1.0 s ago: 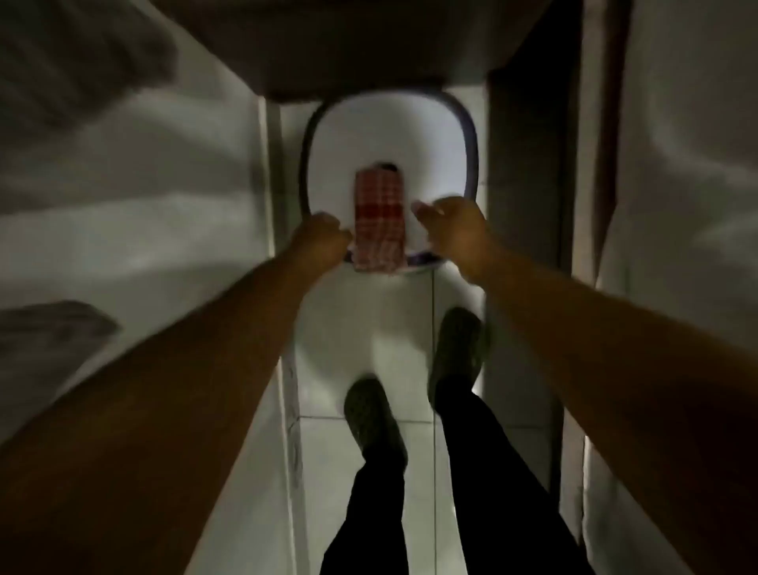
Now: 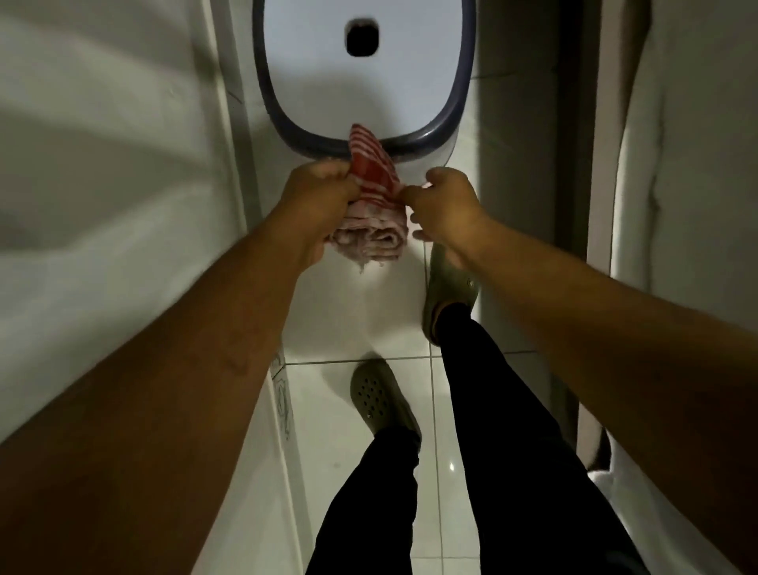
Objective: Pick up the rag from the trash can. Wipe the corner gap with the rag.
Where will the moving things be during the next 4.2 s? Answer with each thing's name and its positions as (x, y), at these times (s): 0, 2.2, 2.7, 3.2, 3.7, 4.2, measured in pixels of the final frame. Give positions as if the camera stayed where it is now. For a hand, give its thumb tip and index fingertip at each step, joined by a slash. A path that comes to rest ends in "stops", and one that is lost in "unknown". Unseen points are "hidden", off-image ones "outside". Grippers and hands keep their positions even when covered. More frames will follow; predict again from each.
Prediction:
red and white checkered rag: (372, 199) (291, 441) (292, 441) (290, 422) (288, 405) (284, 394)
left hand: (360, 188)/(375, 178) (233, 493)/(216, 450) (240, 478)/(220, 439) (249, 454)/(233, 410) (228, 444)/(204, 396) (235, 439)/(214, 395)
right hand: (395, 187)/(415, 180) (280, 475)/(283, 440) (278, 482)/(280, 447) (277, 453)/(286, 420) (281, 435)/(284, 404) (269, 431)/(283, 391)

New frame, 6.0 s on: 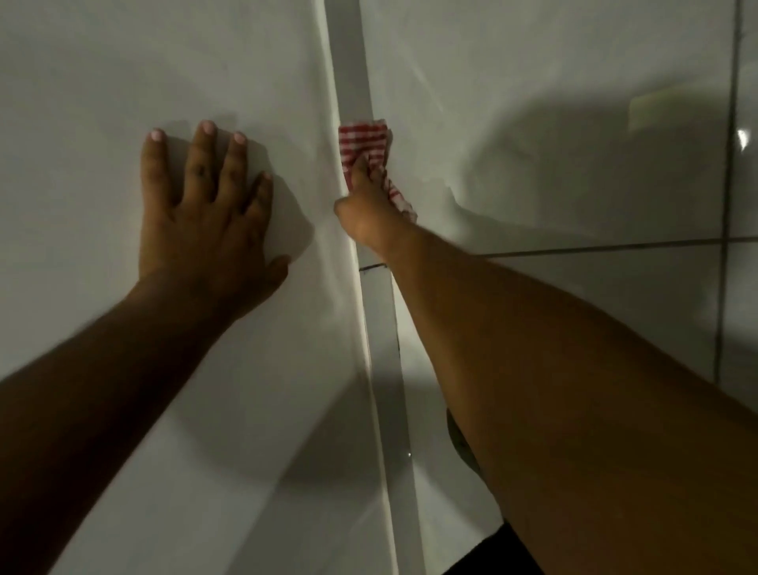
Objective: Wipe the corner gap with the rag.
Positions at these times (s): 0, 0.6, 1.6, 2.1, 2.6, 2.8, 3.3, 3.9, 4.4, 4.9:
red and white checkered rag: (368, 157) (370, 158) (377, 198) (389, 274) (365, 156) (386, 268) (381, 250) (395, 358) (387, 323) (387, 248)
left hand: (292, 260)/(265, 169) (299, 214)/(269, 124) (279, 228)/(245, 130) (279, 277)/(243, 180) (283, 298)/(254, 200) (287, 299)/(257, 201) (281, 301)/(253, 205) (288, 288)/(264, 196) (288, 335)/(266, 242) (294, 329)/(266, 238)
right hand: (339, 204)/(364, 154) (343, 188)/(362, 146) (350, 234)/(374, 184) (357, 306)/(377, 267) (363, 148)/(363, 162) (356, 290)/(378, 254) (347, 275)/(376, 247) (361, 393)/(381, 357) (344, 357)/(378, 319) (344, 254)/(363, 255)

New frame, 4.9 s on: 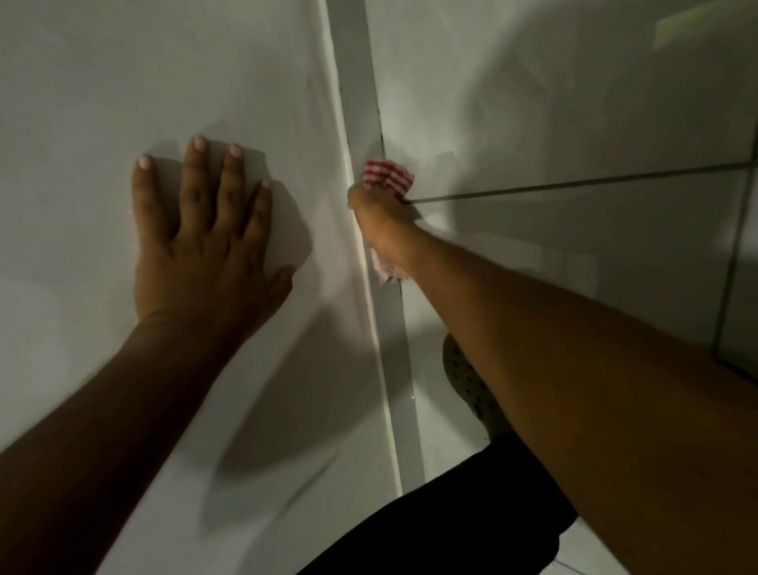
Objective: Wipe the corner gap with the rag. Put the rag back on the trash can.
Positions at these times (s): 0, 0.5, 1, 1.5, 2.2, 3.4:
red and white checkered rag: (387, 190) (360, 75) (397, 291) (360, 109) (329, 238) hidden
left hand: (293, 271)/(257, 176) (314, 264)/(287, 168) (299, 240)/(266, 140) (287, 143)/(277, 101) (305, 173)/(365, 180) unknown
right hand: (342, 196)/(362, 199) (330, 110)/(363, 77) (362, 314)/(379, 281) (354, 161)/(354, 135) (323, 263)/(254, 239) unknown

